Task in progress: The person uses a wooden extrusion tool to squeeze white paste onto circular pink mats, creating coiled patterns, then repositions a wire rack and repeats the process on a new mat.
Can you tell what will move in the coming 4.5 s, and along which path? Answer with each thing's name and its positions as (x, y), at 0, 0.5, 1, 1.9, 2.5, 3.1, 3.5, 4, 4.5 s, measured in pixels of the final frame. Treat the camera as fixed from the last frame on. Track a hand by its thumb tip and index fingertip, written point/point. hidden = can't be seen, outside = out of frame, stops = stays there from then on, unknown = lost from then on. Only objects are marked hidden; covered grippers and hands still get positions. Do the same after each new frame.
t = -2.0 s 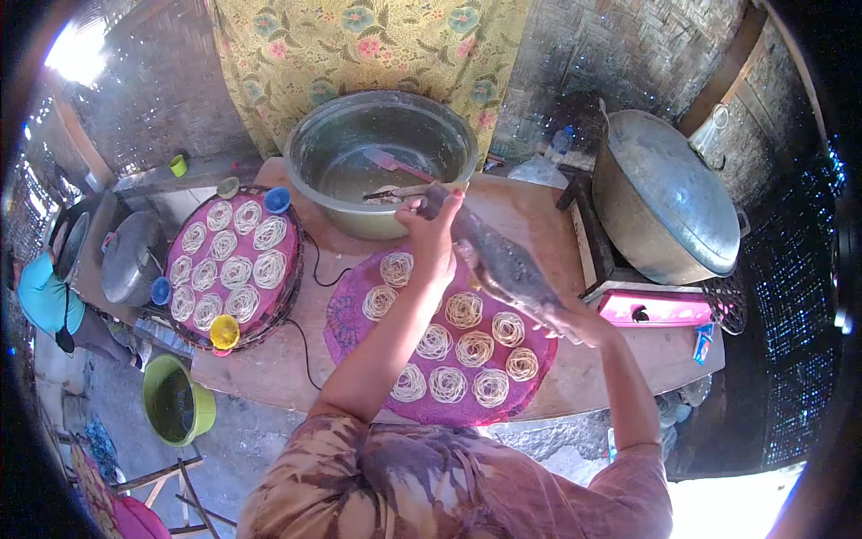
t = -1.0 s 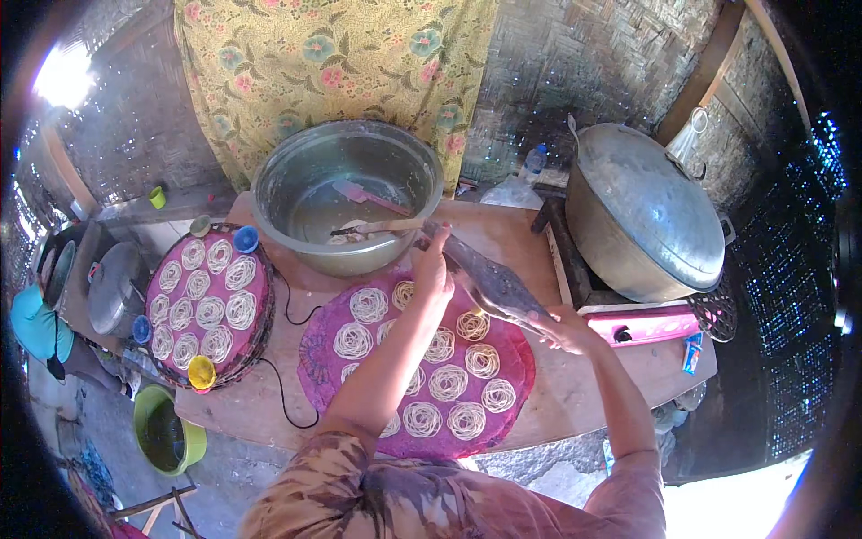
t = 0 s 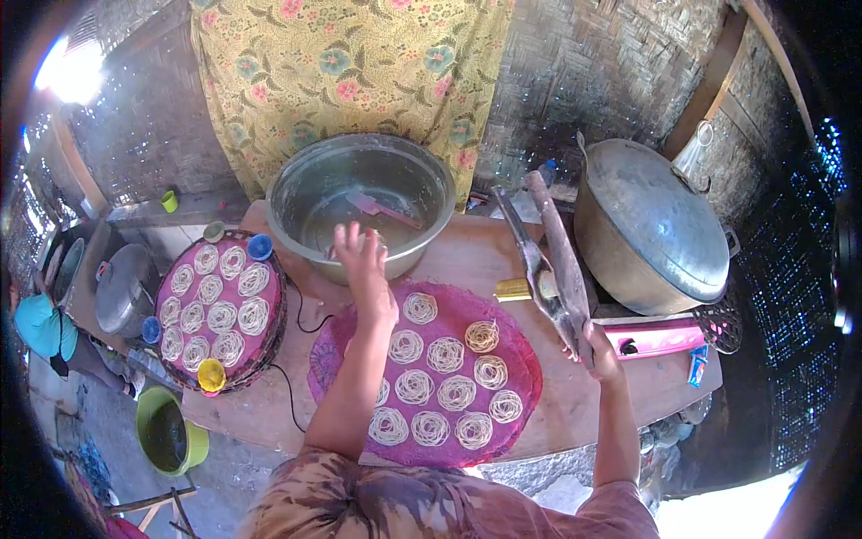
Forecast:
wooden extrusion press: (555, 276) (489, 277) (513, 265) (487, 281) (488, 276) (481, 282) (480, 272) (513, 279) (519, 284)
left hand: (372, 232)/(336, 227) (451, 209)/(446, 209) (440, 244)/(440, 240) (450, 224)/(436, 223) (444, 221)/(430, 219) (436, 235)/(422, 233) (442, 233)/(415, 214) (329, 379)/(325, 361) (341, 374)/(336, 355)
right hand: (590, 321)/(564, 332) (520, 296)/(508, 320) (547, 310)/(532, 316) (519, 306)/(514, 329) (524, 304)/(521, 314) (515, 309)/(517, 309) (515, 315)/(502, 314) (525, 313)/(550, 301) (556, 367)/(554, 362)

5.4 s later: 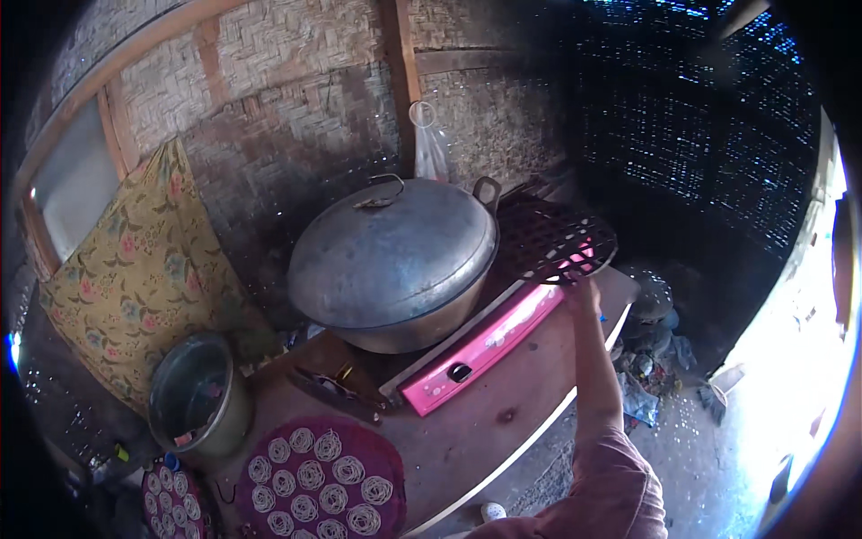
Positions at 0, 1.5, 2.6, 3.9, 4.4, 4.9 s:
dark woven round rack: (552, 240) (161, 520) (169, 516) stops
pink mat with paste coils: (323, 485) (323, 485) (323, 485) (284, 504) (173, 532) (168, 514)
right hand: (568, 280)/(575, 270) (193, 491)/(193, 491) (251, 449)/(256, 446) (316, 447)/(319, 441) (165, 454)/(166, 448) (152, 443)/(153, 439)

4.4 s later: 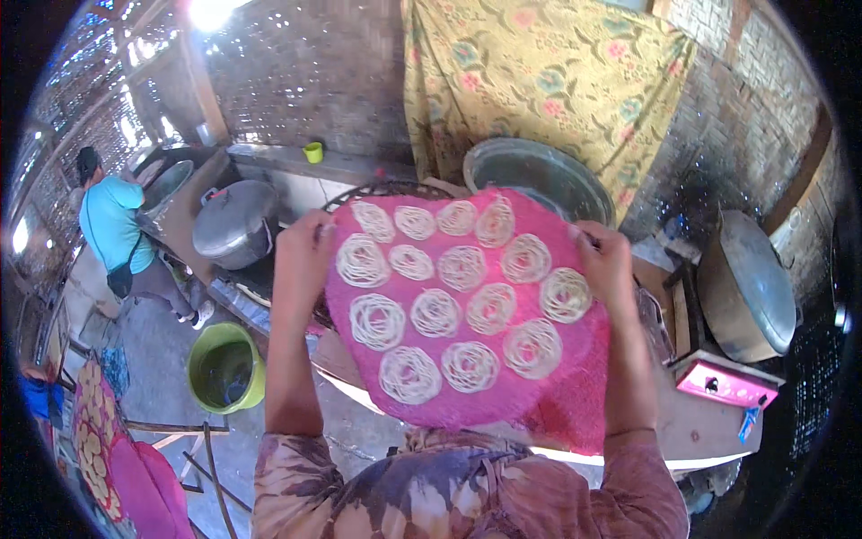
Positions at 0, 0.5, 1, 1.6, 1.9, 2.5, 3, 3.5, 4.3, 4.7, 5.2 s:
wooden extrusion press: (655, 321) (655, 321) (655, 321) (646, 307) (648, 309) (688, 375) (684, 365) (701, 371) (721, 375) stops
pink mat with paste coils: (461, 303) (382, 255) (376, 254) (405, 254) stops
round pink mat: hidden (538, 347) (538, 347) (538, 347) (538, 347) (538, 347) (538, 324) (619, 311) (646, 315) (687, 315) (580, 362)
left hand: (331, 228)/(330, 225) (286, 254)/(285, 257) (269, 267)/(265, 263) (352, 321)/(344, 304) (548, 409)/(562, 386) (580, 399)/(584, 373) (538, 317)/(532, 307) (657, 276)/(686, 246) (650, 275)/(664, 221) (701, 268)/(713, 216) (538, 338)/(540, 304)
right hand: (573, 234)/(571, 229) (454, 186)/(453, 183) (461, 215)/(454, 197) (650, 336)/(666, 324) (645, 340)/(662, 325) (672, 415)/(684, 397) (664, 406)/(672, 387) (678, 412)/(682, 394) (699, 412)/(700, 397) stops

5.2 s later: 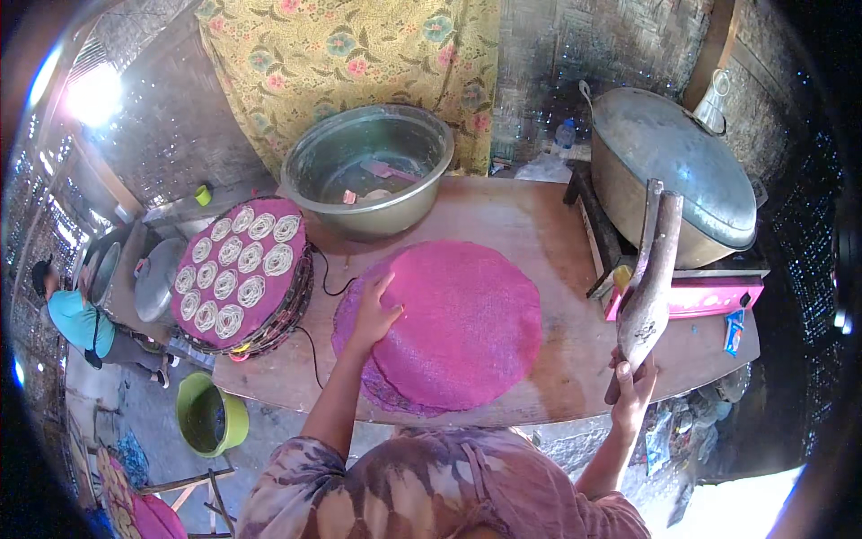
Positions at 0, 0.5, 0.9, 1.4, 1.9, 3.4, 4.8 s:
wooden extrusion press: (644, 307) (613, 302) (539, 315) (526, 331) (523, 337) (495, 337) (453, 306)
round pink mat: (455, 323) (487, 317) (506, 315) stops
purple patterned mat: (370, 371) (407, 351) (429, 353) stops
left hand: (400, 308)/(390, 272) (412, 335)/(386, 308) (431, 193)/(493, 198) (443, 250)/(465, 268) (436, 251)/(459, 268) (400, 239)/(411, 268) (430, 353)/(441, 326)
right hand: (624, 364)/(626, 345) (600, 360)/(598, 345) (600, 360)/(567, 381) (558, 344)/(555, 381) (561, 347)/(560, 387) (503, 387)/(487, 384) (440, 232)/(441, 191)

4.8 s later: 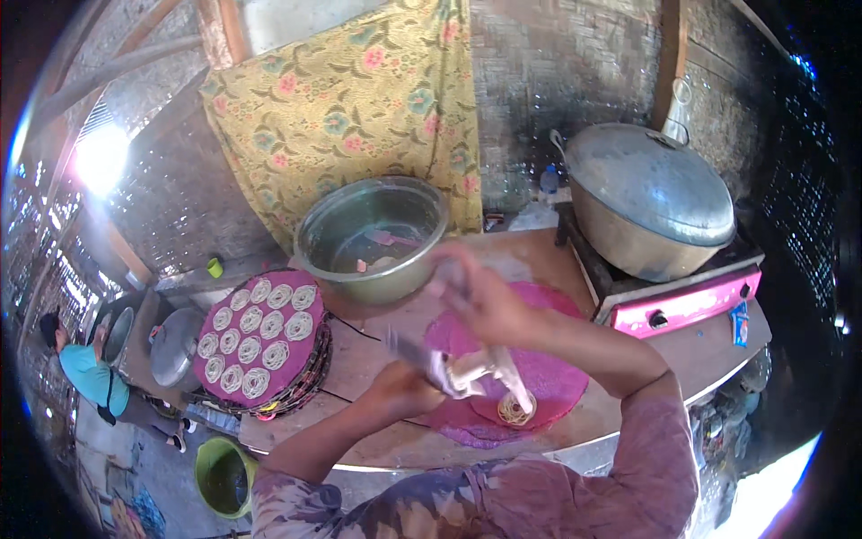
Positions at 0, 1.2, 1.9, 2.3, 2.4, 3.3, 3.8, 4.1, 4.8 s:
wooden extrusion press: (458, 350) (318, 292) (337, 286) (339, 288) (337, 289) (432, 282) (407, 293) (409, 284) (443, 297)
wooden spatula: (361, 265) (376, 266) (385, 255) (369, 283) (373, 275) (477, 230) (492, 245) (465, 257) (484, 284)
left hand: (443, 398)/(451, 373) (319, 290)/(320, 287) (344, 281)/(342, 283) (345, 283)/(342, 285) (343, 281)/(341, 283) (467, 278)/(454, 261) (432, 274)/(420, 260) (442, 277)/(430, 258) (455, 286)/(445, 267)
right hand: (437, 288)/(434, 254) (388, 249)/(385, 247) (393, 241)/(395, 241) (379, 268)/(377, 270) (386, 267)/(384, 269) (520, 211)/(509, 203) (546, 250)/(518, 226) (513, 258)/(496, 235) (520, 295)/(507, 276)

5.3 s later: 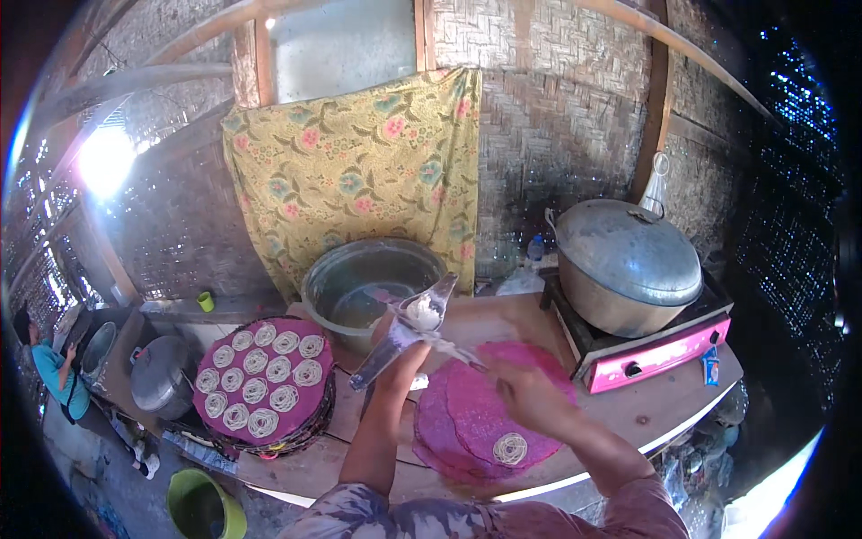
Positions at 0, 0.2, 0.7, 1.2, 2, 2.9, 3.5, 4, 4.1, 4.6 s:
wooden extrusion press: (411, 327) (413, 327) (320, 373) (311, 368) (547, 403) (596, 399) (583, 399) (580, 401) (572, 401) (521, 394)
wooden spatula: (469, 358) (486, 341) (406, 280) (408, 311) stops
left hand: (431, 320)/(424, 306) (430, 318)/(421, 305) (338, 370)/(329, 362) (304, 358)/(305, 352) (528, 443)/(533, 425) (554, 316)/(582, 321) (516, 334)/(541, 339) (513, 340)/(536, 345) (512, 339)/(532, 344) (451, 328)/(471, 335)
right hand: (506, 374)/(487, 346) (510, 365)/(492, 335) (432, 285)/(430, 276) (402, 353)/(387, 372) (571, 426)/(587, 371) (638, 414)/(595, 444) (614, 419)/(601, 443) (608, 422)/(601, 445) (600, 421)/(595, 441) (560, 400)/(545, 428)

